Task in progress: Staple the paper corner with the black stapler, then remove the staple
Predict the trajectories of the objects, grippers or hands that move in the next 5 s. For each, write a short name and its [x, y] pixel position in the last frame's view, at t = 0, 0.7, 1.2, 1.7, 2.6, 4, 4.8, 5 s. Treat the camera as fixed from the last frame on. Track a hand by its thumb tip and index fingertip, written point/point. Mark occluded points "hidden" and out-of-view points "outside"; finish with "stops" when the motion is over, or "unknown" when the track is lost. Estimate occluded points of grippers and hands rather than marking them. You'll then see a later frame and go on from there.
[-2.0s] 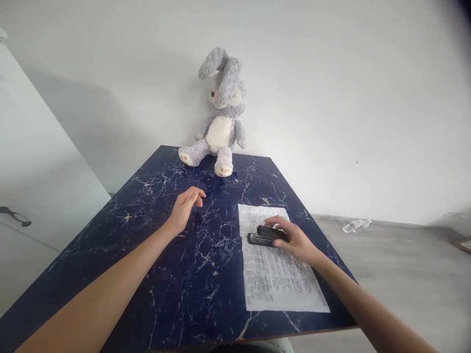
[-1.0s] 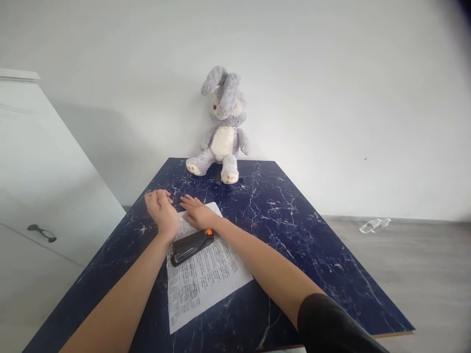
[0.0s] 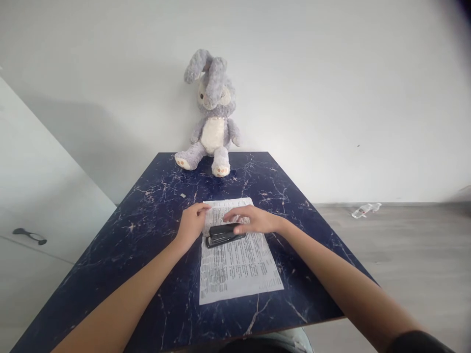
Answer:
black stapler with orange button: [225, 234] [229, 237] [227, 236] [234, 210] [239, 220] [234, 222] stops
left hand: [204, 212]/[212, 210] [194, 196]/[205, 201] [183, 194]/[205, 202] [196, 193]/[216, 201] [214, 209]/[216, 205] [184, 207]/[193, 199] [202, 201]/[209, 195] [206, 203]/[211, 199]
right hand: [232, 228]/[224, 222] [241, 226]/[235, 227] [237, 235]/[228, 223] [245, 218]/[232, 214] [239, 227]/[244, 220] [273, 200]/[270, 200] [238, 223]/[233, 214] [238, 222]/[233, 214]

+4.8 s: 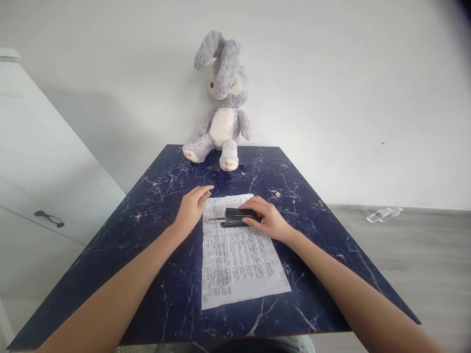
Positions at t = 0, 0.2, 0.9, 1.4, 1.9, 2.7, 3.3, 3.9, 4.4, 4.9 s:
black stapler with orange button: [241, 217] [241, 217] [245, 211] [245, 211] [245, 211] [247, 211] [250, 204] [271, 209] [273, 221] [266, 229]
printed white paper: [238, 251] [238, 251] [238, 251] [238, 251] [238, 251] [238, 251] [238, 251] [224, 236] [222, 238] [213, 233]
left hand: [208, 194]/[215, 188] [212, 196]/[218, 192] [223, 210]/[226, 207] [226, 215]/[229, 213] [225, 215]/[228, 213] [218, 217]/[226, 211] [228, 209]/[229, 202] [227, 219]/[232, 203] [235, 229]/[244, 213] [237, 235]/[242, 220]
right hand: [245, 219]/[240, 209] [245, 218]/[240, 209] [248, 216]/[246, 207] [248, 216]/[245, 208] [249, 216]/[245, 207] [251, 216]/[248, 207] [252, 210]/[252, 200] [272, 214]/[267, 206] [275, 231]/[265, 221] [268, 239]/[258, 229]

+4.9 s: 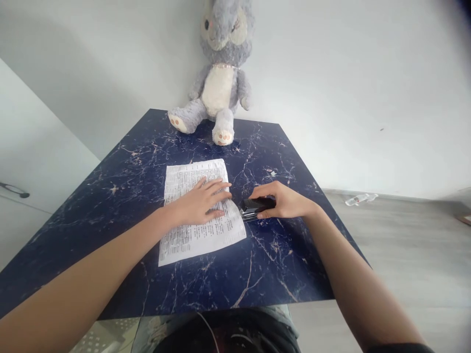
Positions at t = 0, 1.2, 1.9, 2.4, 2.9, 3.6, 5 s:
black stapler with orange button: [258, 208] [252, 212] [247, 215] [274, 196] [199, 187] [281, 220] [281, 220]
printed white paper: [200, 210] [200, 211] [198, 209] [236, 224] stops
left hand: [227, 213]/[233, 198] [231, 231]/[245, 204] [227, 228]/[241, 203] [227, 230]/[240, 202] [165, 156]/[179, 172] [172, 158]/[184, 172] [215, 192]/[220, 180]
right hand: [260, 218]/[250, 207] [244, 223]/[238, 209] [235, 222]/[238, 222] [266, 202]/[274, 196] [201, 195]/[203, 191] [273, 177]/[269, 169] [236, 174]/[236, 176]

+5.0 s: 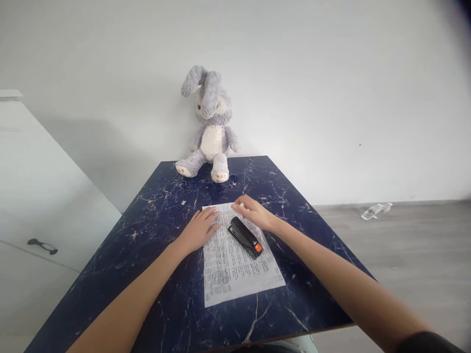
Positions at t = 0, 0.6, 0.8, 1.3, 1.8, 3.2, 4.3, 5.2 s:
black stapler with orange button: [246, 237] [250, 229] [250, 230] [248, 230] [240, 216] [245, 227] stops
small strip of staples: [183, 203] [183, 203] [183, 203] [183, 203] [183, 203] hidden hidden [221, 217]
left hand: [219, 226]/[222, 215] [219, 224]/[224, 214] [214, 212]/[219, 213] [209, 207]/[214, 209] [205, 200]/[220, 204] [204, 205]/[204, 198] [210, 209]/[214, 209] [221, 215]/[222, 215]
right hand: [233, 209]/[233, 210] [259, 238]/[243, 223] [265, 237]/[243, 222] [262, 238]/[243, 224] [251, 222]/[233, 217] [263, 203]/[264, 204] [272, 196]/[271, 198] [265, 203]/[262, 204]

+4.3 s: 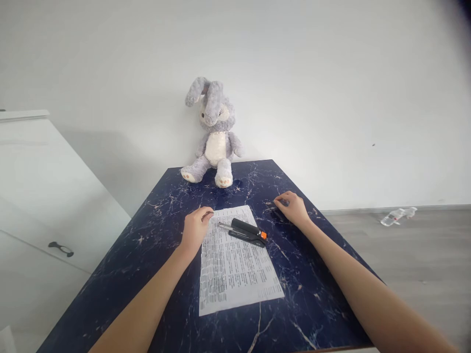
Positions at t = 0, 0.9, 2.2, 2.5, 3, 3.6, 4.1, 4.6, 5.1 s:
black stapler with orange button: [248, 232] [248, 232] [248, 232] [248, 232] [245, 232] [245, 239] [271, 224] [266, 234] [264, 238]
printed white paper: [235, 259] [235, 259] [235, 259] [235, 259] [235, 259] [235, 259] [230, 259] [224, 259] [224, 258]
left hand: [212, 214]/[216, 213] [224, 219]/[224, 220] [227, 227]/[231, 223] [227, 227]/[229, 225] [223, 227]/[225, 223] [237, 237]/[238, 226] [236, 240]/[238, 221] [242, 247]/[250, 235] [247, 255]/[254, 238]
right hand: [276, 200]/[275, 202] [269, 207]/[266, 209] [268, 210]/[264, 211] [266, 209]/[264, 211] [245, 231]/[245, 231] [242, 244]/[245, 239] [270, 230]/[272, 227] [266, 242]/[268, 237] [262, 248]/[262, 243]

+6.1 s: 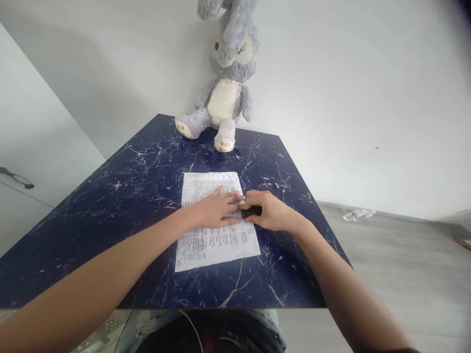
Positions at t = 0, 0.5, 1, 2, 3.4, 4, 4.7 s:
black stapler with orange button: [252, 212] [279, 200] [226, 197] [223, 210] [252, 211] [255, 205] [256, 207]
printed white paper: [215, 221] [215, 224] [215, 224] [202, 225] [235, 225] stops
left hand: [240, 224]/[249, 211] [240, 225]/[250, 207] [201, 167]/[202, 181] [174, 152]/[183, 166] [220, 196]/[224, 180] [217, 190]/[222, 183] [220, 191]/[228, 185]
right hand: [246, 219]/[247, 217] [270, 205]/[279, 202] [228, 204]/[229, 197] [217, 177]/[225, 168] [246, 210]/[244, 203] [266, 222]/[248, 198] [271, 224]/[249, 204]

